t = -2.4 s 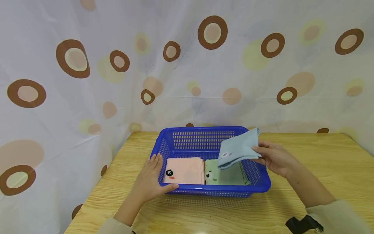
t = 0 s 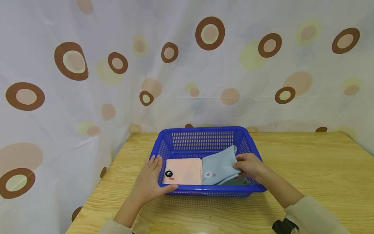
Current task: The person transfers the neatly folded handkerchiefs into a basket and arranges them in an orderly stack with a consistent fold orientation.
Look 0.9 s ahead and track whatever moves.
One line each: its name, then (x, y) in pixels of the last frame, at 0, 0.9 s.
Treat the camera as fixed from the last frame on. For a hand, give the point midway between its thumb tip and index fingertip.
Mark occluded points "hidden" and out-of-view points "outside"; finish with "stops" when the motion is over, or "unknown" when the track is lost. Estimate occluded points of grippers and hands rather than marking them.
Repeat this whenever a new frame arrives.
right hand: (234, 161) (243, 160)

